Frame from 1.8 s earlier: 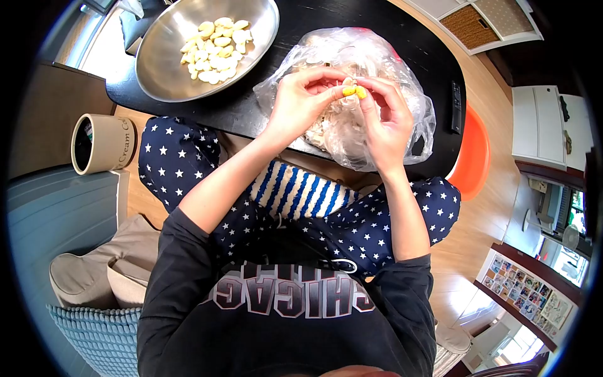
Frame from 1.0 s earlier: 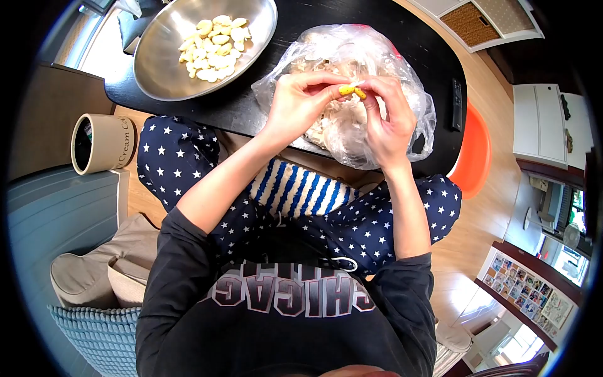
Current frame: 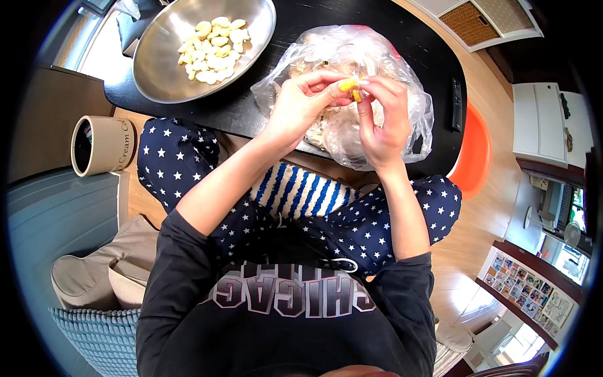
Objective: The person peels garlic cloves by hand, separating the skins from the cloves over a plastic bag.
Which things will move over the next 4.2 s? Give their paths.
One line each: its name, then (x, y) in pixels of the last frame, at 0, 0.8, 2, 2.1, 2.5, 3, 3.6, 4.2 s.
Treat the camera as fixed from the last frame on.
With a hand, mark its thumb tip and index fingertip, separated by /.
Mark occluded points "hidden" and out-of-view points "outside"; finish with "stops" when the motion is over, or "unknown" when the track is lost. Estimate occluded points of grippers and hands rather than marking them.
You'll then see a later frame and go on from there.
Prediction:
small garlic clove: (357, 83) (336, 69) (349, 87) (349, 86) (348, 83) (349, 88) stops
left hand: (344, 89)/(350, 80) (319, 68)/(331, 68) (340, 88)/(342, 79) (340, 88)/(343, 79) (338, 84)/(341, 78) (339, 88)/(343, 81) (337, 89)/(343, 81) (339, 91)/(348, 77)

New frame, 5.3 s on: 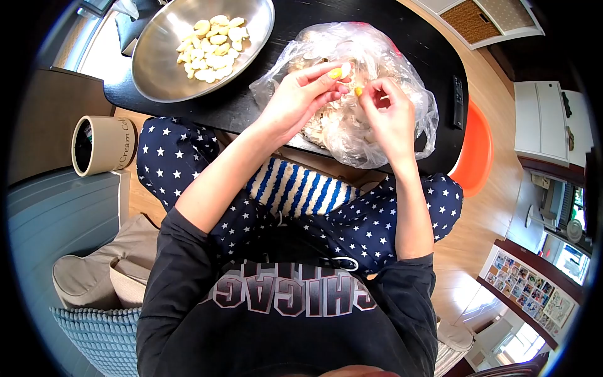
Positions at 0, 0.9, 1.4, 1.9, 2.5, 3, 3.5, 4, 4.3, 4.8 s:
small garlic clove: (345, 70) (349, 86) (352, 82) (347, 87) (343, 84) (356, 78) (350, 82) stops
left hand: (334, 77)/(342, 66) (342, 95)/(343, 84) (341, 86)/(345, 80) (342, 91)/(343, 84) (337, 88)/(337, 81) (341, 89)/(343, 78) (337, 89)/(339, 79) (341, 92)/(340, 82) stops
right hand: (368, 94)/(367, 94) (357, 93)/(350, 78) (353, 93)/(351, 71) (354, 96)/(346, 79) (345, 94)/(343, 78) (362, 84)/(358, 70) (356, 88)/(351, 76) stops

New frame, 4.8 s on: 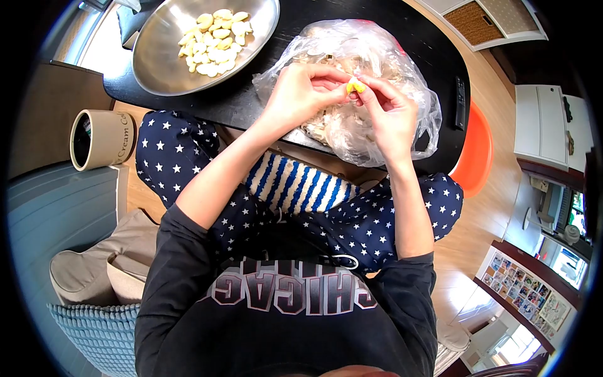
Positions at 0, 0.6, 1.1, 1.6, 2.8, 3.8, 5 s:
right hand: (361, 89)/(356, 76) (356, 90)/(353, 77) (360, 86)/(358, 74) (372, 81)/(369, 68) (365, 81)/(357, 74) (359, 85)/(358, 72) (358, 91)/(358, 78)

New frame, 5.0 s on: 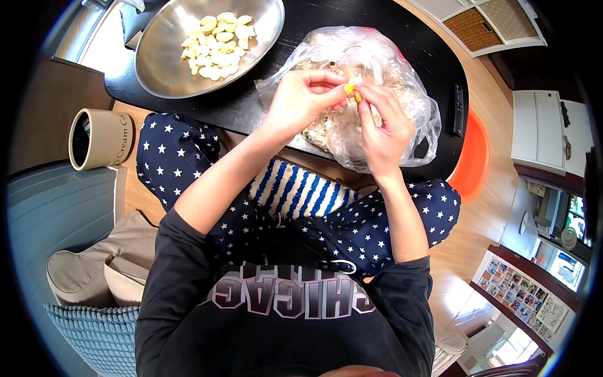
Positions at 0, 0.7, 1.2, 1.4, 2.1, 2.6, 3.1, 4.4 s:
left hand: (348, 90)/(352, 85) (346, 88)/(352, 83) (348, 93)/(351, 88) (346, 93)/(349, 88) (340, 84)/(337, 79) (348, 95)/(349, 85) (350, 96)/(352, 89) (350, 92)/(353, 89)
right hand: (361, 100)/(361, 86) (363, 95)/(364, 82) (362, 95)/(366, 76) (360, 97)/(361, 78) (376, 89)/(370, 75) (365, 96)/(361, 84) (369, 94)/(361, 83) (371, 91)/(365, 80)

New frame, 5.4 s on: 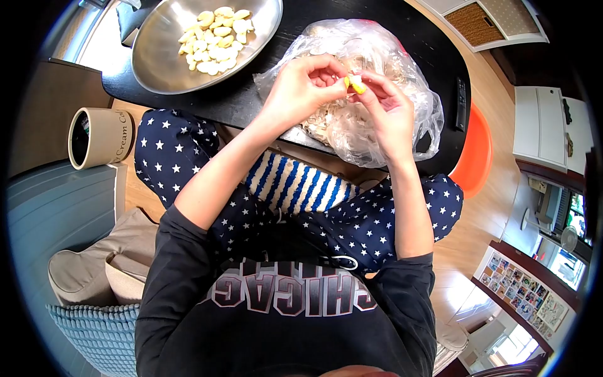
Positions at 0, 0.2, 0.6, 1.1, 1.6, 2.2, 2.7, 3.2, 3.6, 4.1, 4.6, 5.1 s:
small garlic clove: (355, 80) (371, 76) (374, 75) (358, 76) (366, 79) (358, 80) (362, 75) (372, 71) (368, 72) (242, 13) hidden hidden
clear plastic bag of garlic and skins: (355, 90) (355, 90) (355, 90) (355, 90) (355, 90) (355, 90) (355, 90) (355, 90) (355, 90) (355, 90) (337, 99) (349, 108)
left hand: (344, 87)/(343, 80) (342, 89)/(343, 82) (342, 80)/(341, 72) (345, 80)/(353, 80) (347, 84)/(348, 81) (350, 83)/(352, 80) (347, 84)/(349, 81) (347, 87)/(348, 80) (353, 90)/(351, 84) (325, 86)/(332, 76) (340, 92)/(343, 84) (342, 79)/(334, 74)
right hand: (357, 88)/(357, 72) (381, 79)/(370, 70) (386, 79)/(379, 71) (363, 85)/(365, 71) (369, 86)/(372, 74) (362, 89)/(366, 77) (370, 86)/(368, 77) (381, 82)/(374, 72) (374, 83)/(370, 73) (264, 20)/(251, 8) (362, 76)/(364, 73) (383, 85)/(379, 86)

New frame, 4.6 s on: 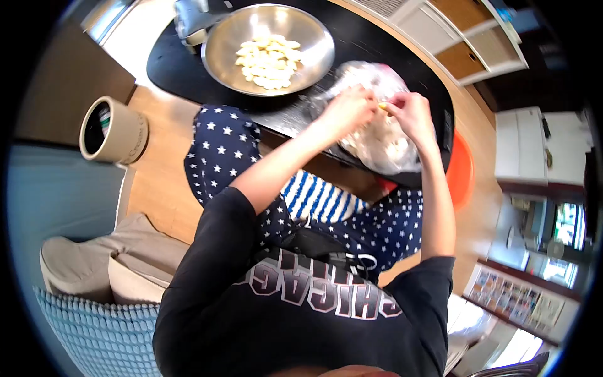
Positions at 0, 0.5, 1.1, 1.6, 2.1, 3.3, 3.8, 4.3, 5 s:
clear plastic bag of garlic and skins: (375, 119) (379, 125) (385, 124) (390, 126) (389, 125) (386, 123) (381, 120) (382, 118) (389, 118)
white garlic bulb: hidden hidden hidden hidden (402, 135) (394, 128) (388, 133) (385, 134) (387, 124)
left hand: (371, 116)/(373, 110) (372, 107)/(366, 103) (381, 113)/(378, 111) (380, 115)/(382, 111) (381, 119)/(386, 113) (397, 126)/(398, 125) (389, 133)/(389, 125) (376, 146)/(385, 139) (390, 129)/(390, 120)
right hand: (386, 106)/(387, 104) (397, 113)/(394, 114) (391, 152)/(392, 142) (417, 146)/(419, 140) (411, 135)/(402, 133) (406, 129)/(399, 106) (408, 142)/(407, 132) (414, 133)/(405, 129) (402, 126)/(404, 118)

